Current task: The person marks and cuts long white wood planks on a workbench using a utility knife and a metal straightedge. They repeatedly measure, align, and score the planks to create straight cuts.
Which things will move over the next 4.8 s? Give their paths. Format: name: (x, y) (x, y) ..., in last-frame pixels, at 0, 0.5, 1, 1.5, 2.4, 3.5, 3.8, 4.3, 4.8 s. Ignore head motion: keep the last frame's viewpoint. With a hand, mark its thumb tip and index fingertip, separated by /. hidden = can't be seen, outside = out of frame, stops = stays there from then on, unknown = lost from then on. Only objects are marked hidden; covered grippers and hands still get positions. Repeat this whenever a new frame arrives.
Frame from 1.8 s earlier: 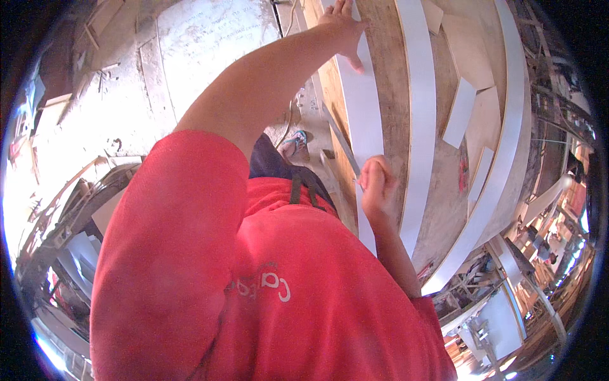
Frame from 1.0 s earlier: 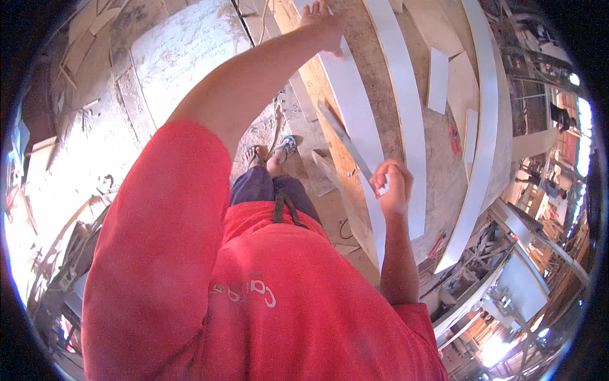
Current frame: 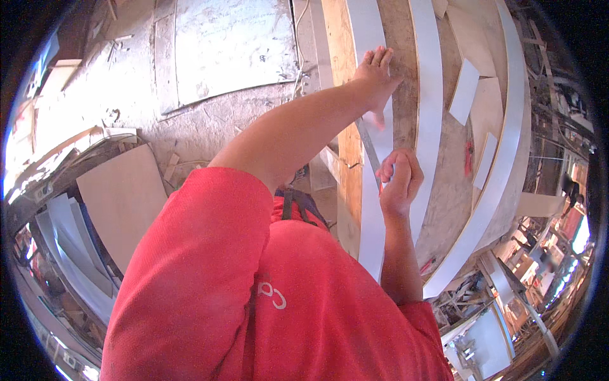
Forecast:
metal try square: (369, 148) (356, 155) (366, 171) (355, 182) (417, 213) (433, 219) (433, 219) (433, 219) (439, 264)
long white plank: (369, 48) (369, 48) (369, 48) (369, 48) (369, 48) (363, 46) (367, 77) (357, 95) (359, 100)
left hand: (374, 125)/(400, 74) (374, 123)/(400, 73) (373, 121)/(401, 72) (373, 120)/(400, 69) (370, 112)/(398, 61) (367, 121)/(355, 117) (363, 112)/(354, 75) (360, 185)/(338, 176) (360, 197)/(342, 187)
right hand: (398, 151)/(387, 162) (391, 168)/(379, 183) (401, 193)/(386, 205) (385, 211)/(374, 222) (442, 263)/(437, 259) (353, 269)/(380, 258) (365, 244)/(390, 237) (426, 221)/(439, 229) (462, 274)/(462, 264)

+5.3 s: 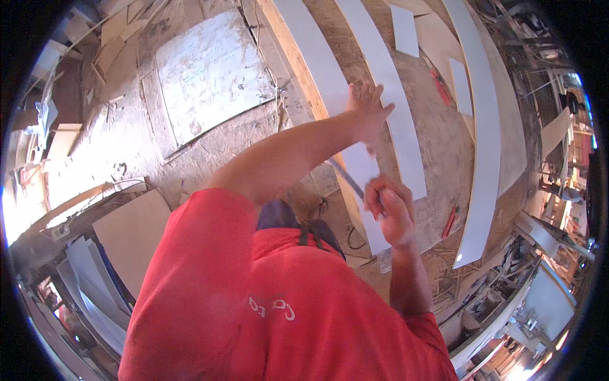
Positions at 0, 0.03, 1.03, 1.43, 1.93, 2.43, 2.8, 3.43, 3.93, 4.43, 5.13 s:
metal try square: (350, 181) (350, 172) (343, 148) (339, 149) (347, 175) (351, 184) (355, 196) (353, 201) (356, 211) (358, 220) (368, 232)
left hand: (374, 138)/(389, 100) (369, 143)/(389, 107) (370, 133)/(395, 112) (373, 129)/(395, 111) (364, 154)/(396, 110) (364, 154)/(394, 107) (361, 155)/(394, 106) (359, 152)/(393, 106) (357, 149)/(393, 102) stops
right hand: (390, 189)/(377, 203) (381, 178)/(369, 192) (365, 142)/(361, 157) (362, 142)/(356, 155) (372, 164)/(369, 178) (381, 183)/(377, 197) (386, 193)/(382, 207) (384, 212)/(381, 226) (388, 230)/(384, 241) (393, 246)/(387, 255) (394, 262)/(387, 266)

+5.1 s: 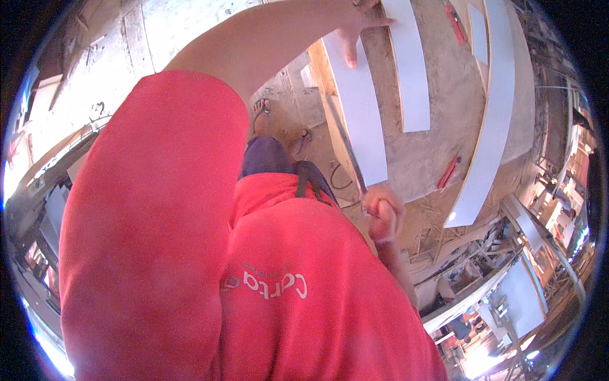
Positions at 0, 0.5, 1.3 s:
metal try square: (352, 154) (401, 203) (427, 233)
left hand: (345, 65)/(393, 19) (331, 55)/(382, 18) (351, 170)/(374, 140)
right hand: (381, 202)/(371, 206) (464, 263)/(443, 262) (436, 285)/(427, 275)

